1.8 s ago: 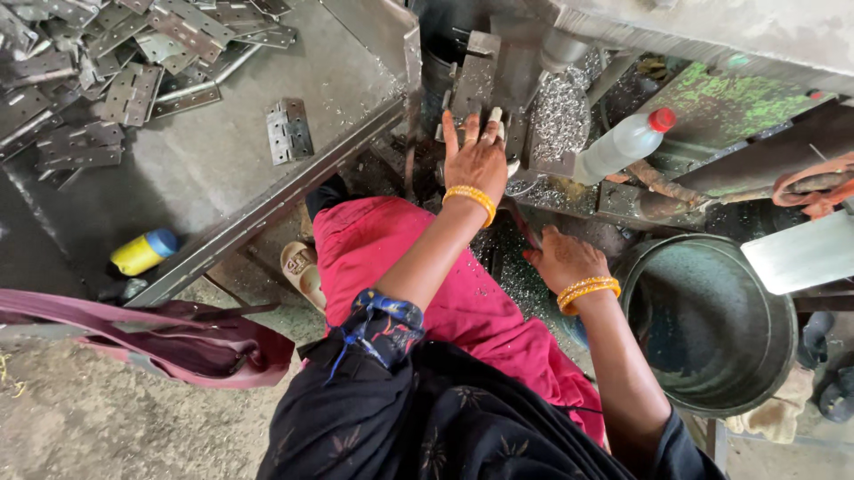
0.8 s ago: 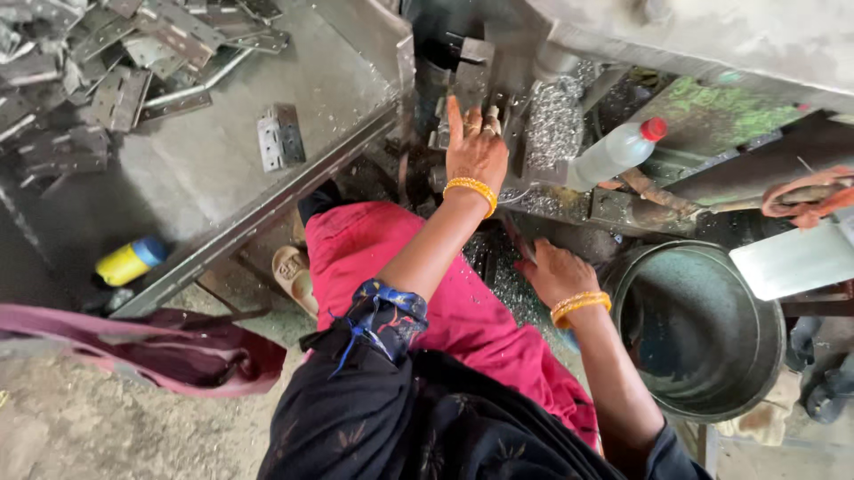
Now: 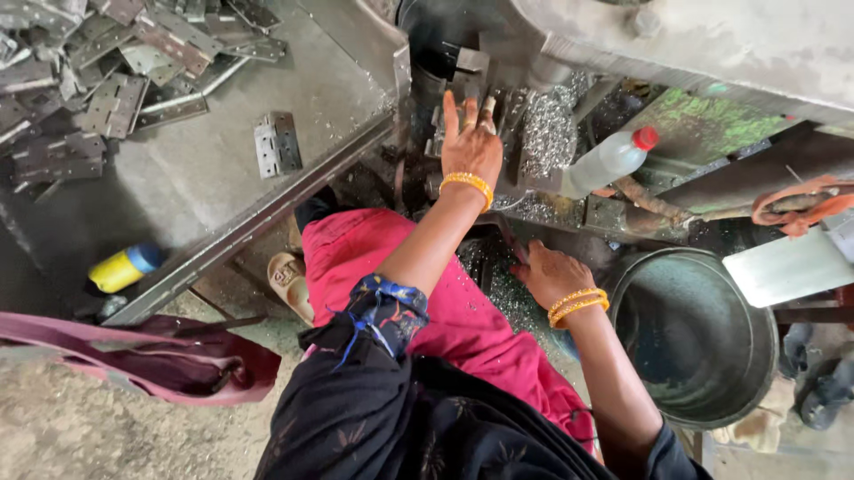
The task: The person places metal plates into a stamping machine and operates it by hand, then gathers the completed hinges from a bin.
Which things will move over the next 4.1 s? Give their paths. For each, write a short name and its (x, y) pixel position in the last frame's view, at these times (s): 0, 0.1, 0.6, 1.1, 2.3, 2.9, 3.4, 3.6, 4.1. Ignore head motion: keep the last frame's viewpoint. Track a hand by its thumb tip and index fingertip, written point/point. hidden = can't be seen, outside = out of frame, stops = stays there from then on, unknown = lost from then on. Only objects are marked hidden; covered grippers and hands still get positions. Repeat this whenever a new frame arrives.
bent metal machine lever: (510, 237) (508, 242) (504, 257) (518, 247) (521, 242) (512, 255) (514, 242) (501, 253) (515, 252)
perforated steel hinge: (498, 107) (499, 105) (509, 88) hidden hidden hidden hidden hidden hidden
perforated steel hinge: (278, 144) (278, 144) (278, 144) (232, 119) (523, 103) (518, 83) (518, 88) (505, 76) (516, 87)
left hand: (482, 145)/(483, 128) (483, 136)/(487, 109) (493, 132)/(493, 125) (291, 130)/(259, 94) (516, 198)/(512, 152) (502, 165)/(495, 138) (491, 153)/(494, 129) (487, 140)/(491, 113) (507, 117)/(507, 88)
right hand: (519, 269)/(537, 256) (512, 276)/(534, 265) (504, 292)/(524, 284) (525, 286)/(546, 276) (516, 268)/(536, 256) (512, 288)/(529, 283) (524, 277)/(545, 277) (503, 291)/(521, 288) (517, 289)/(535, 288)

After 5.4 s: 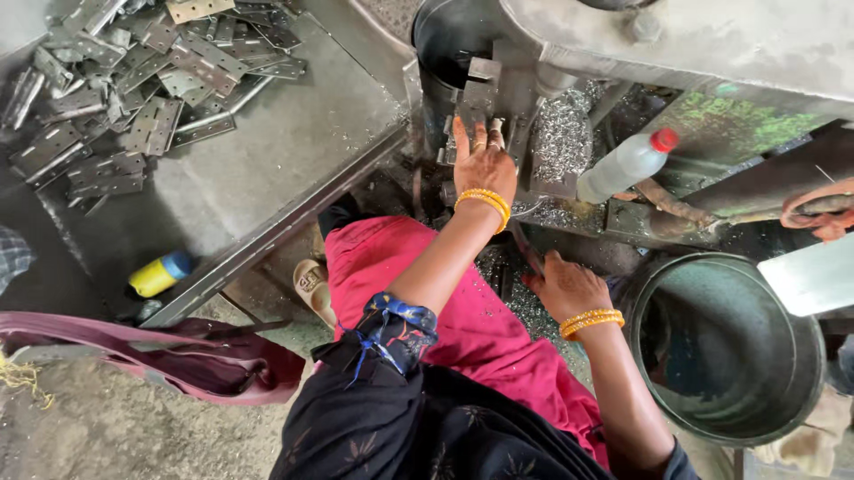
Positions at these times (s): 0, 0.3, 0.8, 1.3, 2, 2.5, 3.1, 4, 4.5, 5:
bent metal machine lever: (522, 243) (517, 254) (527, 258) (522, 258) (522, 255) (521, 249) (519, 255) (547, 248) (567, 232) (571, 219)
brownish steel hinge: hidden hidden hidden hidden hidden hidden hidden hidden (308, 139) (336, 146)
left hand: (503, 167)/(497, 162) (510, 173)/(494, 143) (512, 176)/(502, 147) (490, 177)/(491, 161) (501, 156)/(507, 136) (497, 153)/(505, 138) (500, 139)/(501, 128) (374, 149)/(380, 125) (276, 158)/(276, 151) (226, 164)/(210, 146)
right hand: (528, 280)/(554, 273) (520, 294)/(539, 293) (529, 287)/(548, 285) (526, 288)/(546, 282) (525, 289)/(541, 285) (521, 279)/(540, 275) (520, 294)/(528, 274) (559, 282)/(579, 254) (539, 251)/(554, 225) (535, 249)/(551, 221)

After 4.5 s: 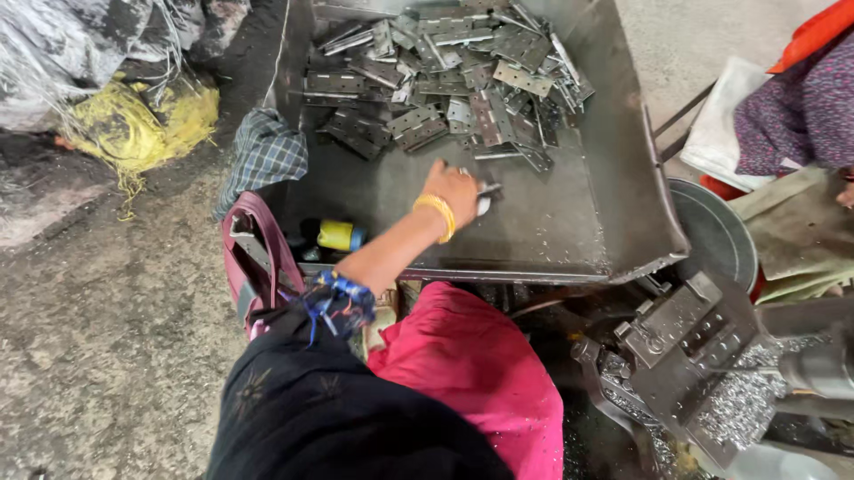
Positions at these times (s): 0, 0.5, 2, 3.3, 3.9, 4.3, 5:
bent metal machine lever: (640, 443) (653, 434) (605, 448) (591, 450) (592, 450) (581, 456) (605, 458)
brownish steel hinge: (486, 189) (505, 212) stops
perforated steel hinge: hidden hidden (654, 340) (725, 330) (700, 344) (712, 336) hidden
perforated steel hinge: (418, 128) (419, 126) (437, 222) stops
left hand: (462, 189)/(463, 183) (424, 165)/(423, 143) (638, 342)/(652, 317) (646, 373)/(644, 365) (655, 355)/(651, 348) (666, 347)/(663, 339) (696, 400)/(703, 388)
right hand: (603, 436)/(630, 424) (599, 430)/(629, 417) outside outside outside outside outside

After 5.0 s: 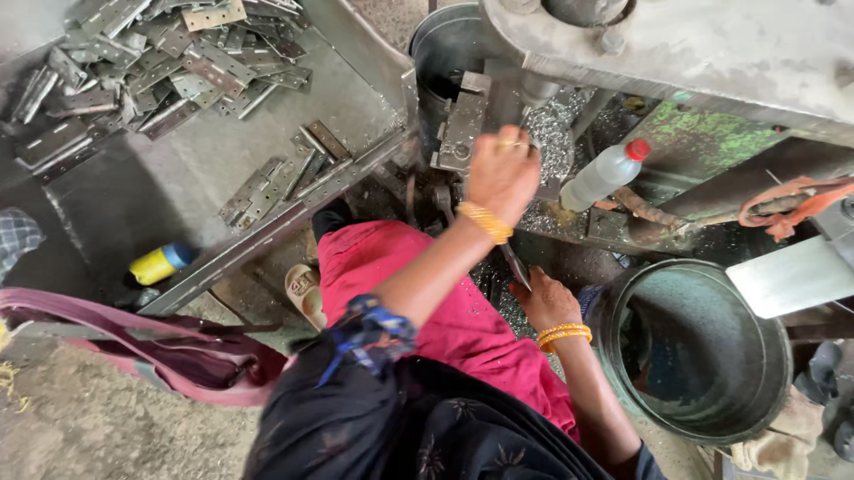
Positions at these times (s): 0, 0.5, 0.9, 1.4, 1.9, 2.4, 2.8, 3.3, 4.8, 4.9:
bent metal machine lever: (514, 261) (511, 252) (506, 268) (510, 258) (506, 264) (517, 257) (513, 256) (512, 254) (502, 274) (505, 273)
dark steel hinge: (304, 175) (304, 175) (304, 175) (304, 175) (304, 175) (287, 175) (274, 176) (494, 116) (499, 128) (505, 133)
left hand: (523, 171)/(522, 159) (481, 191)/(479, 184) (488, 179)/(484, 174) (486, 172)/(486, 172) (491, 157)/(490, 151) (358, 177)/(353, 169) (296, 178)/(293, 168) (492, 186)/(490, 164) (487, 164)/(484, 162) (487, 162)/(484, 161)
right hand: (513, 283)/(533, 278) (516, 285)/(542, 280) (509, 298)/(528, 298) (516, 294)/(534, 294) (509, 300)/(534, 297) (519, 284)/(541, 283) (516, 284)/(536, 282) (515, 282)/(533, 274) (510, 309)/(526, 303) (508, 307)/(526, 305)

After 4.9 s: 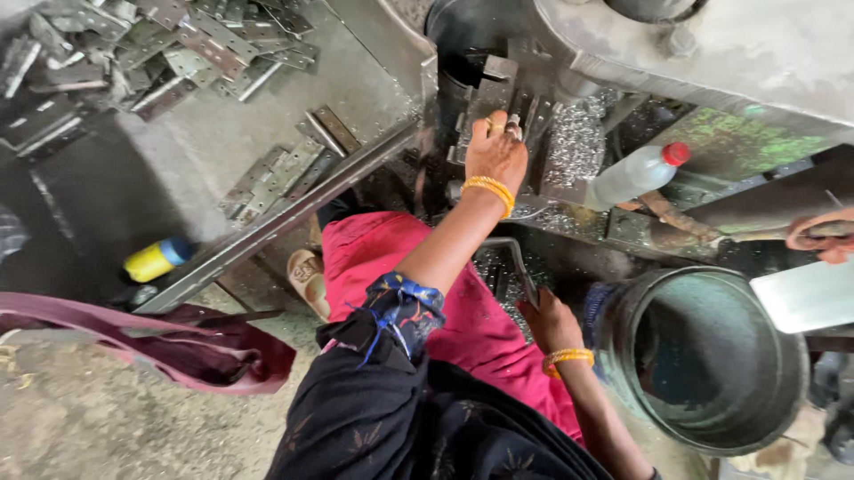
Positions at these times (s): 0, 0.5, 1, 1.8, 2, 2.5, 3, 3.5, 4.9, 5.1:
perforated steel hinge: (287, 173) (287, 173) (287, 173) (287, 173) (287, 173) (287, 173) (287, 173) (287, 173) (523, 105) (527, 104)
left hand: (508, 148)/(504, 146) (501, 153)/(497, 147) (536, 167)/(535, 152) (507, 173)/(499, 154) (503, 166)/(500, 159) (507, 155)/(502, 148) (510, 140)/(505, 130) (492, 128)/(490, 119) (509, 156)/(502, 130) (506, 188)/(494, 164)
right hand: (521, 299)/(538, 298) (521, 295)/(541, 292) (517, 277)/(534, 278) (518, 301)/(535, 297) (527, 294)/(547, 292) (520, 297)/(539, 293) (517, 298)/(537, 295) (510, 285)/(530, 283) (532, 273)/(559, 258) (530, 287)/(550, 274)

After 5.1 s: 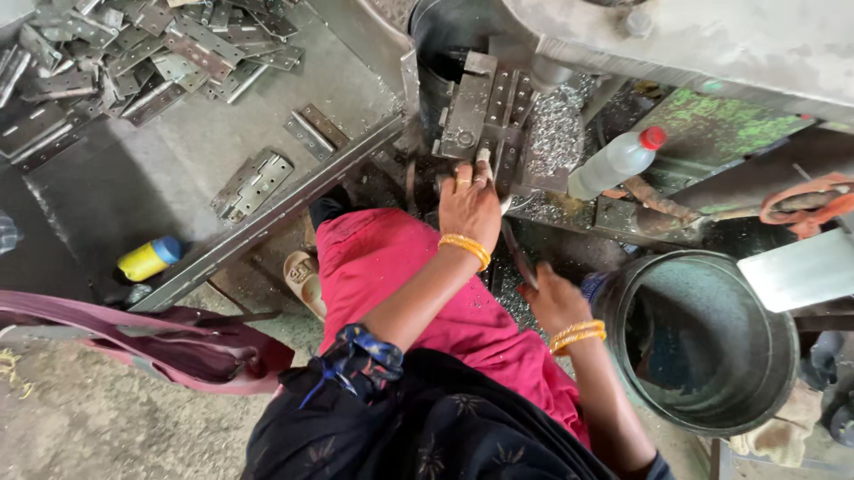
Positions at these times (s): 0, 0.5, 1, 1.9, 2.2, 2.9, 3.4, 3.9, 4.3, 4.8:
bent metal machine lever: (515, 251) (513, 255) (514, 249) (517, 232) (509, 247) (511, 258) (509, 258) (509, 253) (508, 250) (509, 239)
perforated steel hinge: (508, 103) (512, 91) (512, 99) (513, 81) (508, 91) (512, 83) (510, 88) (511, 112) (503, 108) hidden
left hand: (493, 186)/(481, 164) (495, 170)/(491, 157) (493, 174)/(487, 169) (497, 175)/(488, 175) (494, 179)/(487, 177) (485, 176)/(481, 172) (490, 154)/(486, 153) (490, 144)/(487, 143) (489, 135)/(485, 139) (492, 169)/(483, 149)
right hand: (522, 283)/(542, 270) (519, 293)/(538, 285) (523, 280)/(541, 279) (525, 273)/(544, 271) (521, 280)/(539, 279) (515, 290)/(534, 285) (512, 292)/(530, 291) (518, 288)/(537, 284) (518, 286)/(538, 286) (517, 276)/(539, 271)

